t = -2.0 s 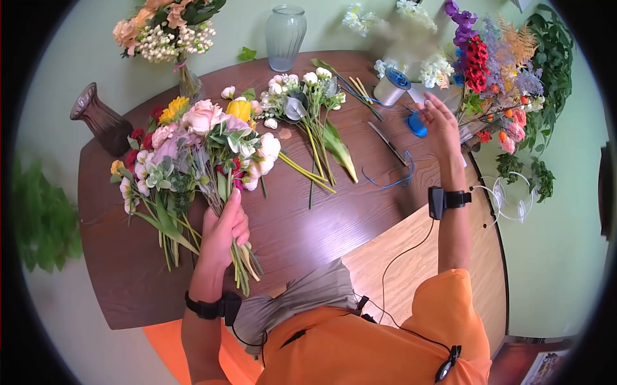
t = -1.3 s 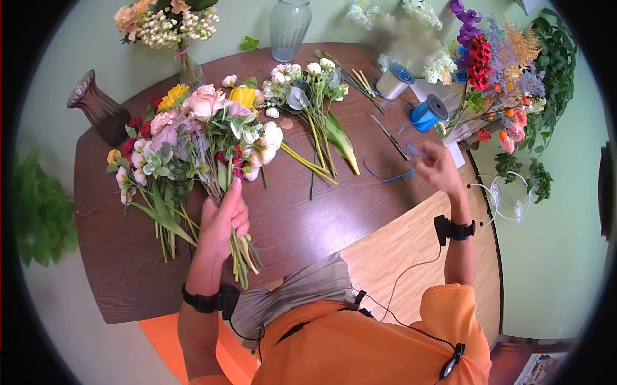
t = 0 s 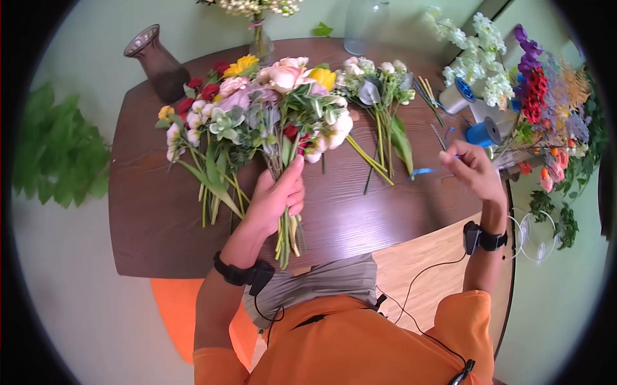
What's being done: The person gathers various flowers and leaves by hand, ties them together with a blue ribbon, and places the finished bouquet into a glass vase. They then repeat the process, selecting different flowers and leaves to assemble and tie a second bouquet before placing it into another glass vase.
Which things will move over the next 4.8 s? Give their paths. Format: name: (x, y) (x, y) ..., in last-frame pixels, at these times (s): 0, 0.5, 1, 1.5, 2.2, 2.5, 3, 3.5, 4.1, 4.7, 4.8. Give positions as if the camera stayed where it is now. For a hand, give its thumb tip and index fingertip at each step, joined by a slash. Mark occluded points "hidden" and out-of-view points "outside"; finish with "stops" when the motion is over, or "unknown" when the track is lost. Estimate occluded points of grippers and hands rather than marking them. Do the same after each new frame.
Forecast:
mixed flower bouquet: (281, 127) (269, 122) (259, 118) (291, 127) (298, 128) (303, 125) (298, 124) (284, 122) (279, 118) (283, 119) (284, 119)
blue ribbon piece: (431, 170) (314, 161) hidden hidden hidden (319, 189) (287, 168) (254, 147) hidden hidden hidden
left hand: (301, 158)/(292, 181) (292, 153)/(283, 183) (286, 154)/(289, 174) (312, 174)/(310, 185) (312, 174)/(308, 175) (308, 168)/(303, 159) (303, 168)/(292, 152) (294, 164)/(287, 154) (295, 172)/(272, 144) stops
right hand: (441, 158)/(446, 166) (332, 155)/(337, 158) (291, 160)/(282, 156) (290, 162)/(292, 159) (297, 158)/(298, 167) (298, 154)/(301, 160) (294, 155)/(298, 167) (292, 156)/(302, 150) (273, 160)/(267, 149) (271, 159)/(269, 145) (272, 158)/(269, 144)

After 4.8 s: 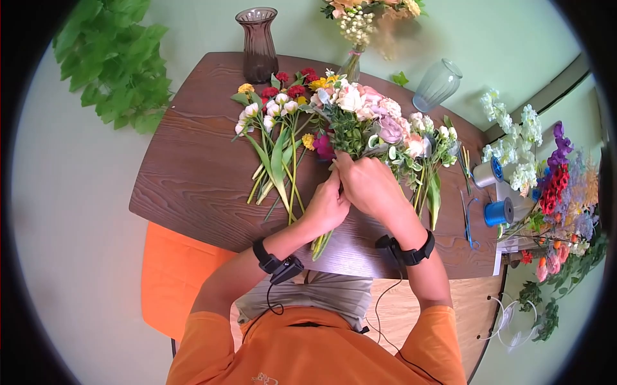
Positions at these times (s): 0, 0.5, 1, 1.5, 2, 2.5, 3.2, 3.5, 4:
mixed flower bouquet: (361, 142) (357, 137) (356, 137) (363, 138) (362, 133) (358, 136) (353, 130) (357, 133) (355, 135)
blue ribbon piece: hidden (334, 168) (349, 162) (350, 160) (362, 159) (373, 153) (346, 157) (351, 163) (360, 167)
left hand: (350, 191)/(341, 162) (354, 184)/(349, 159) (354, 178)/(359, 171) (354, 170)/(354, 177) (353, 154)/(361, 169) (350, 150)/(361, 170) (347, 147)/(357, 172) (350, 149)/(357, 176) (352, 154)/(356, 176)
right hand: (343, 169)/(344, 157) (349, 162)/(354, 159) (362, 162)/(360, 162) (362, 160)/(362, 158) (367, 161)/(366, 163) (364, 164)/(362, 164) (362, 179)/(374, 153) (356, 177)/(363, 166) (358, 170)/(359, 165)

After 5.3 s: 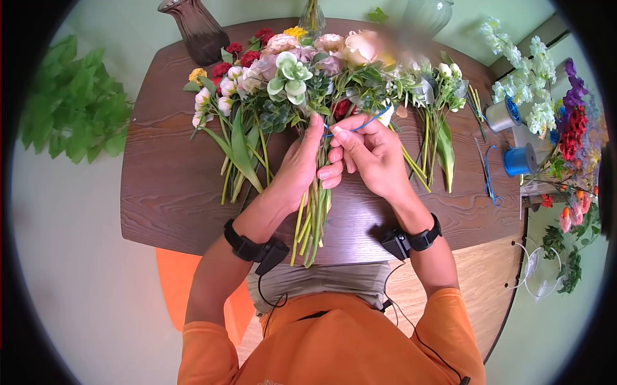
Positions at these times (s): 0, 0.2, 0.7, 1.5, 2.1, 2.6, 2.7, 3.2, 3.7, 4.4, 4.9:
mixed flower bouquet: (318, 94) (317, 94) (326, 95) (321, 103) (325, 106) (332, 101) (327, 100) (320, 103) (322, 99) (325, 75) (313, 64)
blue ribbon piece: (335, 133) (336, 129) (336, 128) (330, 133) (320, 136) (327, 129) (327, 131) (322, 137) (320, 133) (329, 111) (326, 101)
left hand: (312, 113)/(333, 150) (309, 114)/(336, 143) (302, 159)/(306, 161) (334, 178)/(323, 157) (325, 175)/(313, 161) (329, 176)/(309, 140) (328, 176)/(314, 145) (318, 175)/(304, 141) (328, 156)/(305, 129) (327, 137)/(326, 130) (329, 119)/(314, 92)
right hand: (339, 134)/(332, 127) (341, 132)/(333, 118) (342, 130)/(334, 117) (337, 133)/(330, 124) (332, 141)/(318, 130) (340, 135)/(327, 126) (338, 136)/(326, 128) (332, 140)/(320, 131) (329, 138)/(320, 127) (340, 119)/(330, 111) (335, 103)/(327, 94)

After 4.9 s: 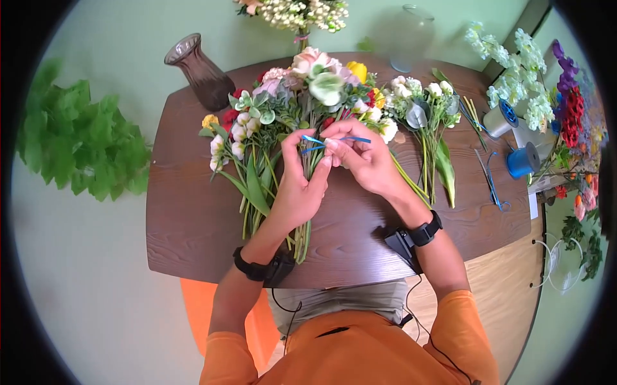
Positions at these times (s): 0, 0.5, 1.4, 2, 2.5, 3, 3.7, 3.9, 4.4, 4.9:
mixed flower bouquet: (308, 112) (305, 119) (298, 121) (296, 123) (304, 122) (310, 125) (304, 123) stops
blue ribbon piece: (323, 144) (323, 147) (318, 150) (315, 149) (308, 162) (323, 168) (320, 163) (318, 163) (309, 162) (314, 164)
left hand: (328, 160)/(313, 136) (320, 158)/(318, 145) (312, 154)/(314, 151) (306, 154)/(310, 155) (312, 158)/(312, 158) (317, 161)/(316, 159) (312, 160)/(311, 159) (309, 158)/(309, 157) (312, 161)/(314, 160) (318, 162)/(316, 163)
right hand: (331, 146)/(324, 138) (331, 149)/(325, 135) (322, 151)/(319, 137) (320, 159)/(324, 150) (330, 162)/(327, 157) (335, 178)/(333, 171) (327, 173)/(323, 158) (328, 169)/(323, 159) (323, 163)/(326, 159) (327, 166)/(329, 163)

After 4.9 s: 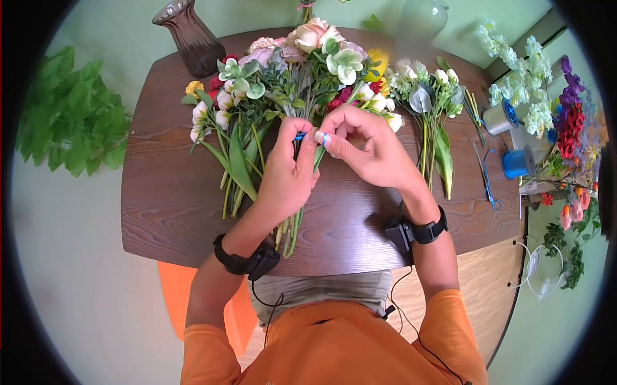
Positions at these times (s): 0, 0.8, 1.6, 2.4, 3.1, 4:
mixed flower bouquet: (304, 90) (305, 92) (302, 89) (304, 88) (302, 87) (291, 92)
blue ribbon piece: (310, 138) (325, 136) (303, 139) (312, 125) (318, 139) (309, 126)
left hand: (314, 136)/(312, 137) (314, 134)/(315, 138) (314, 136)/(312, 138) (314, 138)/(309, 140) (311, 137)/(310, 139) (292, 126)/(296, 124)
right hand: (326, 140)/(328, 137) (324, 129)/(324, 125) (325, 133)/(328, 126) (335, 140)/(333, 134) (331, 136)/(325, 131) (320, 129)/(321, 130)

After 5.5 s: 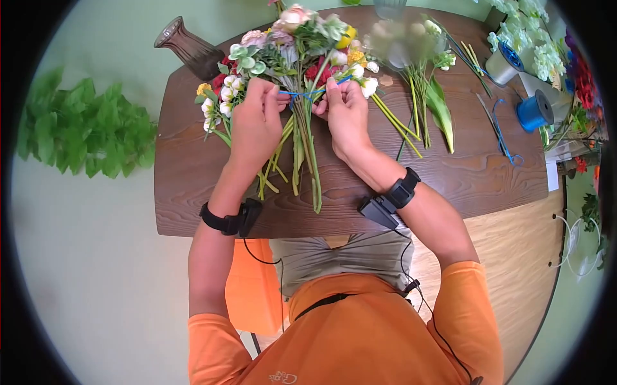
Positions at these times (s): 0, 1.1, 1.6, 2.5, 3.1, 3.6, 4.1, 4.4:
mixed flower bouquet: (297, 73) (297, 74) (298, 75) (263, 58) (281, 60) (280, 64) (282, 63) (291, 66)
blue ribbon piece: (308, 94) (307, 103) (306, 106) (288, 102) (286, 111) (285, 110) (290, 111) (296, 110)
left hand: (279, 92)/(278, 93) (302, 137)/(294, 112) (303, 136)/(282, 100) (295, 124)/(265, 103) (304, 127)/(281, 100) (319, 133)/(289, 103) (317, 132)/(303, 113) (304, 123)/(306, 122)
right hand: (329, 80)/(328, 91) (327, 80)/(326, 91) (321, 83)/(318, 89) (313, 95)/(319, 100) (301, 96)/(306, 91) (301, 96)/(305, 95) (299, 94)/(302, 98) (303, 96)/(302, 101)

